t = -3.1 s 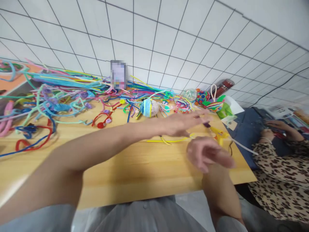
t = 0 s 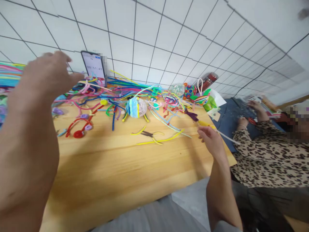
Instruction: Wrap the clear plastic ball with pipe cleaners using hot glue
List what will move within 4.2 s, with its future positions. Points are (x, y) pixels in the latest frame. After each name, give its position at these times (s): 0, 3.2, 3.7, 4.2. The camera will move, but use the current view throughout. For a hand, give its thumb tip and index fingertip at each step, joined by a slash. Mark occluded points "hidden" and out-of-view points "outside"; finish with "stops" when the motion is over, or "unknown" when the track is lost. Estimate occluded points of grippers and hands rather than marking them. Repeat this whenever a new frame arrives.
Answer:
left hand: (90, 71)/(90, 69) (140, 110)/(140, 99) (138, 109)/(140, 100) (139, 108)/(141, 101)

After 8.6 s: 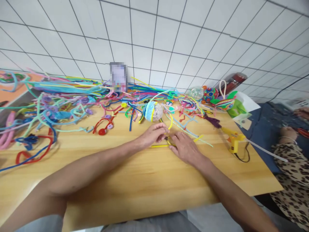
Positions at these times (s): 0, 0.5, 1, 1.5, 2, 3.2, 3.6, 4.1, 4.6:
yellow-handled pliers: (168, 140) (183, 127) (180, 133) (178, 135) (178, 136) (178, 136) (180, 135) (183, 134) (184, 135)
short yellow pipe cleaner: (171, 122) (165, 98) (154, 91) (157, 95) (158, 96) (157, 97) (158, 95) (174, 118) (178, 123)
left hand: (168, 131)/(166, 133) (160, 108)/(158, 110) (152, 100)/(151, 102) (154, 103)/(153, 104) (155, 104)/(154, 105) (154, 105)/(153, 106) (155, 103)/(154, 104) (175, 125)/(169, 124) (180, 128)/(169, 126)
right hand: (170, 146)/(170, 140) (188, 134)/(183, 134) (184, 139)/(179, 139) (182, 143)/(178, 141) (182, 143)/(177, 141) (181, 144)/(177, 141) (183, 142)/(178, 141) (188, 140)/(178, 144) (186, 139)/(177, 144)

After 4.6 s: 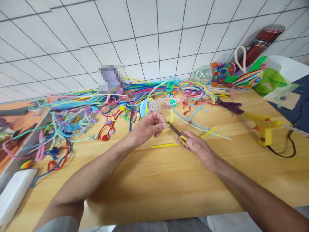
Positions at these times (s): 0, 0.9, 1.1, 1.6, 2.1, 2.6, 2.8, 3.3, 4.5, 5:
short yellow pipe cleaner: (171, 121) (173, 122) (173, 123) (174, 125) (175, 126) (176, 126) (178, 127) (177, 125) (170, 120) (170, 121)
left hand: (172, 127)/(163, 125) (171, 130)/(169, 130) (167, 132)/(169, 132) (168, 134)/(169, 136) (171, 135)/(169, 139) (172, 135)/(171, 139) (173, 137)/(171, 141) (172, 135)/(171, 139) (170, 127)/(167, 131) (170, 128)/(166, 131)
right hand: (185, 138)/(177, 143) (183, 135)/(176, 140) (182, 135)/(176, 140) (181, 137)/(177, 142) (178, 137)/(176, 143) (178, 137)/(178, 144) (180, 139)/(180, 146) (181, 137)/(176, 141) stops

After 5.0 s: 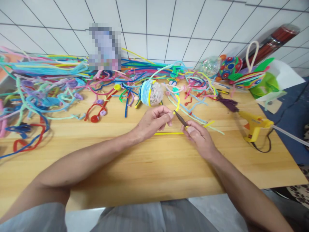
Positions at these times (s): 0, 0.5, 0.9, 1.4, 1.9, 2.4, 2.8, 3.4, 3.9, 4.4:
yellow-handled pliers: (184, 123) (181, 123) (180, 123) (181, 125) (180, 125) (181, 127) (177, 125) (180, 126) (178, 125) (178, 124)
short yellow pipe cleaner: (177, 108) (178, 110) (180, 112) (181, 114) (178, 112) (182, 116) (177, 113) (183, 115) (179, 113) (179, 114)
left hand: (177, 116)/(170, 119) (177, 120)/(173, 122) (176, 124)/(174, 124) (177, 125)/(174, 126) (177, 126)/(174, 129) (177, 128)/(176, 133) (173, 126)/(173, 128) (174, 128)/(175, 132) (175, 125)/(173, 131) (174, 124)/(173, 128)
right hand: (185, 127)/(184, 132) (183, 126)/(178, 130) (182, 126)/(177, 130) (183, 128)/(179, 135) (181, 127)/(176, 131) (181, 128)/(180, 140) (179, 126)/(175, 133) (179, 129)/(179, 138) stops

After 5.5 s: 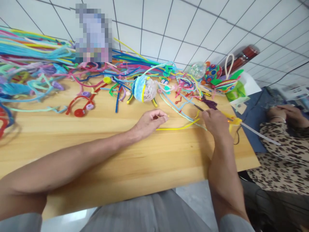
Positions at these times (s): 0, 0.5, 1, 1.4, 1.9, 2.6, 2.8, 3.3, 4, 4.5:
short yellow pipe cleaner: hidden (174, 116) (169, 116) (167, 115) (168, 117) (169, 117) (168, 116) (166, 118) (167, 117) (171, 110)
left hand: (170, 119)/(166, 121) (175, 120)/(169, 119) (172, 118)/(168, 115) (168, 118)/(165, 120) (170, 118)/(169, 122) (170, 119)/(166, 122) (167, 119)/(167, 123) (170, 121)/(165, 122) (165, 117)/(165, 121) (153, 93)/(140, 68)
right hand: (203, 112)/(202, 114) (175, 118)/(172, 116) (171, 112)/(173, 116) (168, 112)/(170, 116) (169, 112)/(171, 118) (168, 114)/(170, 118) (168, 115)/(169, 116) (169, 115)/(171, 118) (167, 113)/(169, 118) (173, 109)/(174, 113)

